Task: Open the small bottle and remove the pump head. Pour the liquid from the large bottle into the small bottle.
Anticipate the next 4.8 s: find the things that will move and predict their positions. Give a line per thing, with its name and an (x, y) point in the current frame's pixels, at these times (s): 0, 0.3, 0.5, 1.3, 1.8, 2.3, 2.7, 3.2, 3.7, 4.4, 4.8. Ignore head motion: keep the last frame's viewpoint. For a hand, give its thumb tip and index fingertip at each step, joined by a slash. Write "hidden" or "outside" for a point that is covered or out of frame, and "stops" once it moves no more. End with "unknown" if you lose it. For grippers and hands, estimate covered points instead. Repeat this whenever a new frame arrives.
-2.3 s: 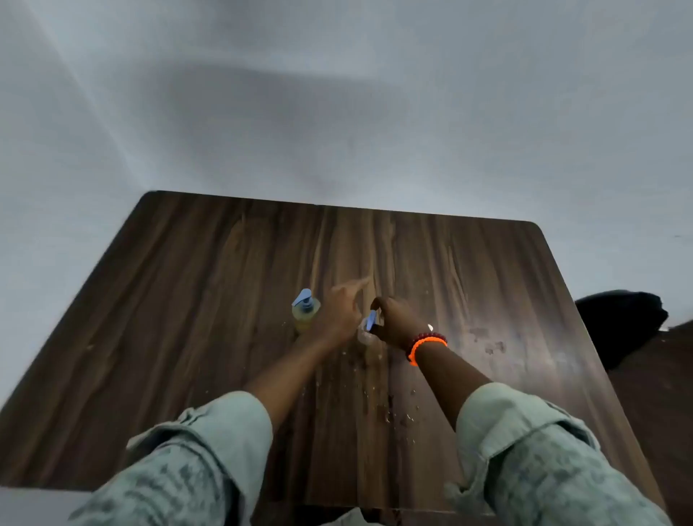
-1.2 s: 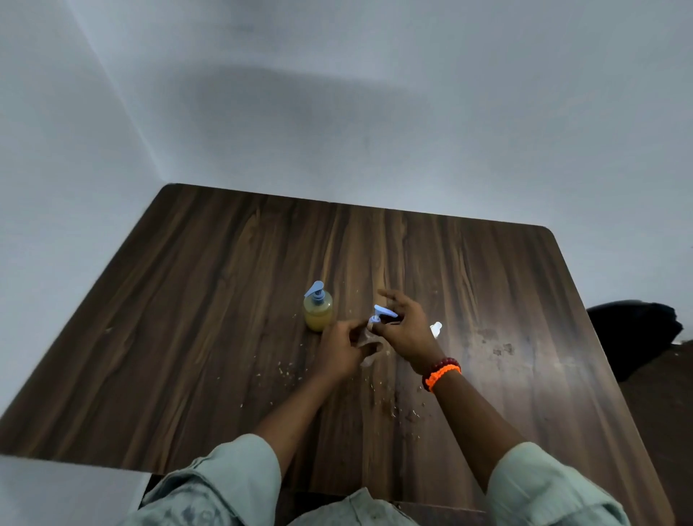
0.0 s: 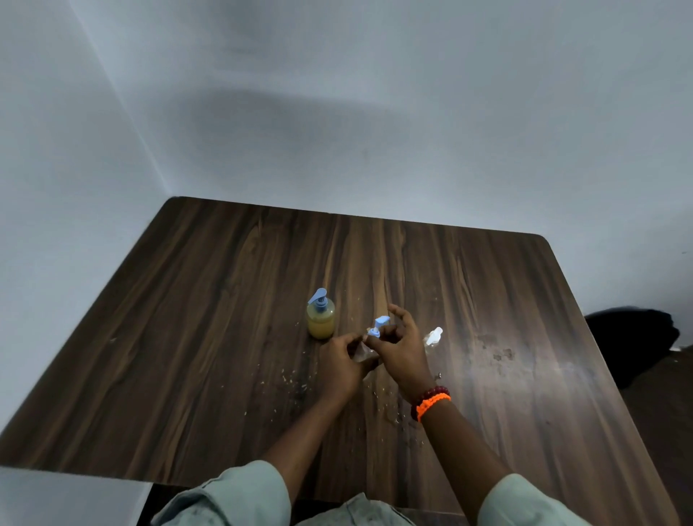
small clear bottle: (363, 350) (364, 351) (364, 353) (349, 360) (327, 367) (306, 365) (298, 362) (335, 369) (372, 409) (373, 413) (373, 401)
small blue pump head with tube: (375, 330) (372, 328) (372, 330) (383, 292) (375, 319) stops
large pump bottle of yellow liquid: (321, 318) (321, 318) (321, 318) (321, 318) (321, 318) (321, 318) (320, 317) (384, 367) (433, 505) (420, 502) (421, 466)
left hand: (379, 357)/(370, 342) (376, 356)/(370, 343) (377, 356)/(368, 343) (365, 363)/(354, 349) (337, 376)/(325, 355) (319, 370)/(307, 353) (315, 367)/(303, 347) (350, 380)/(340, 358) (391, 423)/(383, 384) (391, 428)/(386, 386) (392, 416)/(386, 375)
right hand: (368, 337)/(390, 306) (366, 337)/(388, 310) (361, 335)/(386, 307) (379, 296)/(402, 279) (377, 321)/(379, 314) (329, 341)/(335, 285) (313, 333)/(322, 303) (359, 383)/(387, 339) (404, 469)/(475, 380) (381, 483)/(433, 391) (386, 461)/(411, 383)

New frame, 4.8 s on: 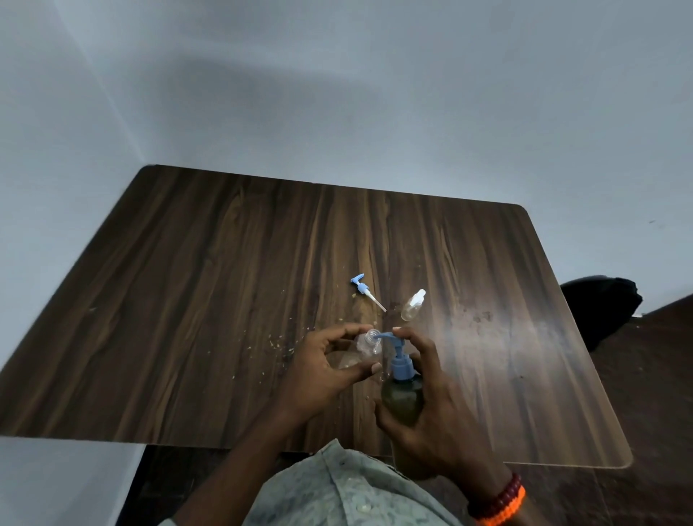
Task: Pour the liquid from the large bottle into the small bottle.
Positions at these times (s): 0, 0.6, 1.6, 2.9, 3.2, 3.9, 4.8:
large pump bottle of yellow liquid: (405, 407) (403, 402) (400, 400) (403, 421) stops
left hand: (378, 365)/(371, 328) (380, 364)/(374, 329) (378, 363)/(372, 330) (380, 367)/(375, 336) (385, 374)/(381, 340) stops
right hand: (372, 404)/(396, 332) (374, 398)/(395, 335) (372, 396)/(392, 331) (373, 381)/(378, 346) (432, 350)/(380, 379) (405, 352)/(380, 366) (396, 351)/(384, 375)

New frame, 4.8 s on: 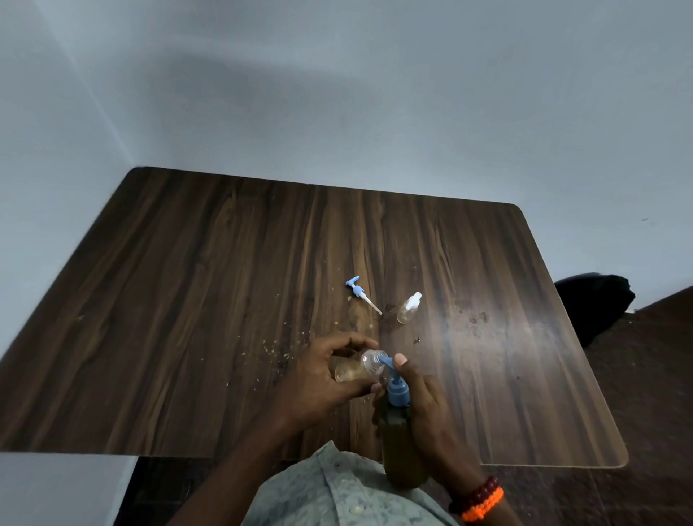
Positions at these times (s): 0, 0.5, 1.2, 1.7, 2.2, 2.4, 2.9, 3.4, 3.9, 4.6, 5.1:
right hand: (393, 360)/(381, 382) (391, 367)/(384, 382) (392, 365)/(373, 394) (387, 366)/(374, 395) (388, 363)/(377, 385) (390, 359)/(381, 387) (391, 359)/(380, 391) (392, 360)/(378, 395) (391, 362)/(376, 391) (387, 362)/(375, 398) (391, 363)/(370, 390)

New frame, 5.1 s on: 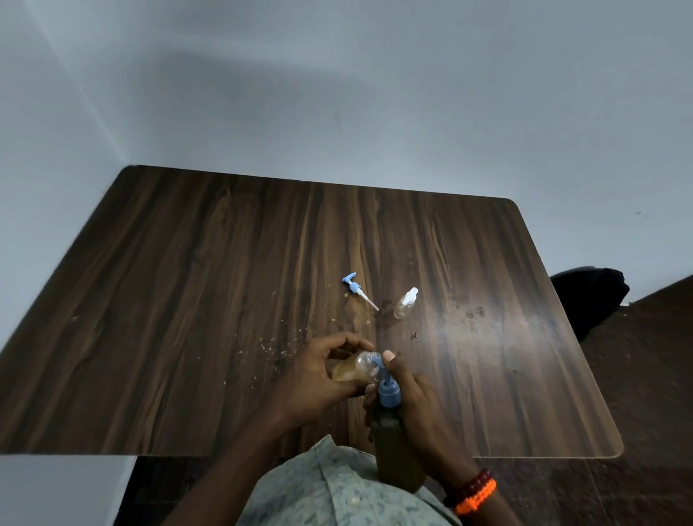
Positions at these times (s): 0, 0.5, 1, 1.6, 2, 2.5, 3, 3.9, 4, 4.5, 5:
left hand: (372, 384)/(372, 350) (371, 385)/(369, 350) (368, 389)/(366, 355) (363, 394)/(360, 359) (361, 393)/(359, 359) (362, 393)/(359, 359) (363, 394)/(361, 359) (371, 393)/(368, 359) (372, 394)/(370, 360) stops
right hand: (388, 359)/(368, 385) (386, 355)/(364, 386) (383, 359)/(359, 381) (379, 367)/(362, 387) (383, 365)/(356, 381) (382, 365)/(358, 383) (379, 359)/(364, 381) (389, 368)/(367, 385) (388, 367)/(367, 384) (395, 363)/(371, 381) (400, 367)/(374, 377)

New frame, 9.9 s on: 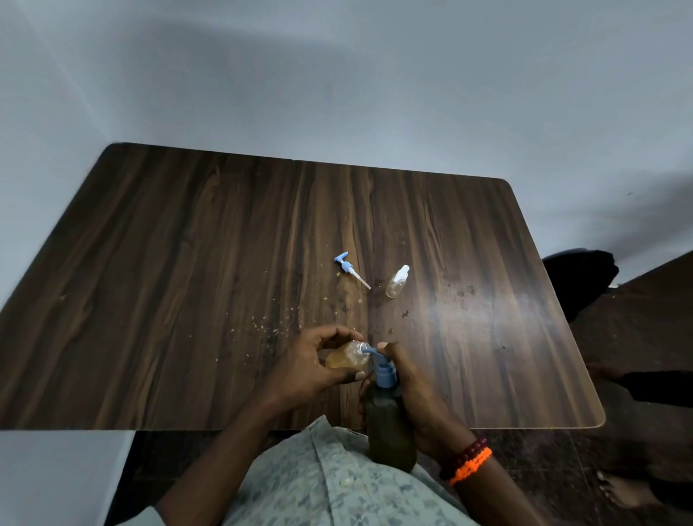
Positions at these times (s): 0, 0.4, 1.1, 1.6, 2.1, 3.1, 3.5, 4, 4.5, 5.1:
small clear bottle: (346, 356) (347, 354) (339, 346) (339, 343) (340, 346) (343, 348) (342, 350) (344, 352) (344, 354) (345, 361)
large pump bottle of yellow liquid: (390, 416) (387, 415) (371, 396) (374, 391) (376, 393) (382, 396) (382, 400) stops
left hand: (361, 373)/(360, 338) (361, 371)/(360, 338) (354, 362)/(351, 331) (354, 360)/(351, 328) (356, 363)/(352, 330) (358, 366)/(355, 332) (358, 367)/(355, 332) (359, 370)/(357, 336) (359, 372)/(356, 337) (360, 379)/(359, 344)
right hand: (385, 346)/(358, 361) (382, 344)/(358, 357) (340, 406)/(374, 324) (342, 403)/(370, 328) (347, 397)/(370, 330) (355, 396)/(374, 337) (357, 401)/(375, 330) (356, 400)/(371, 339) (356, 404)/(373, 343) (356, 403)/(374, 351)

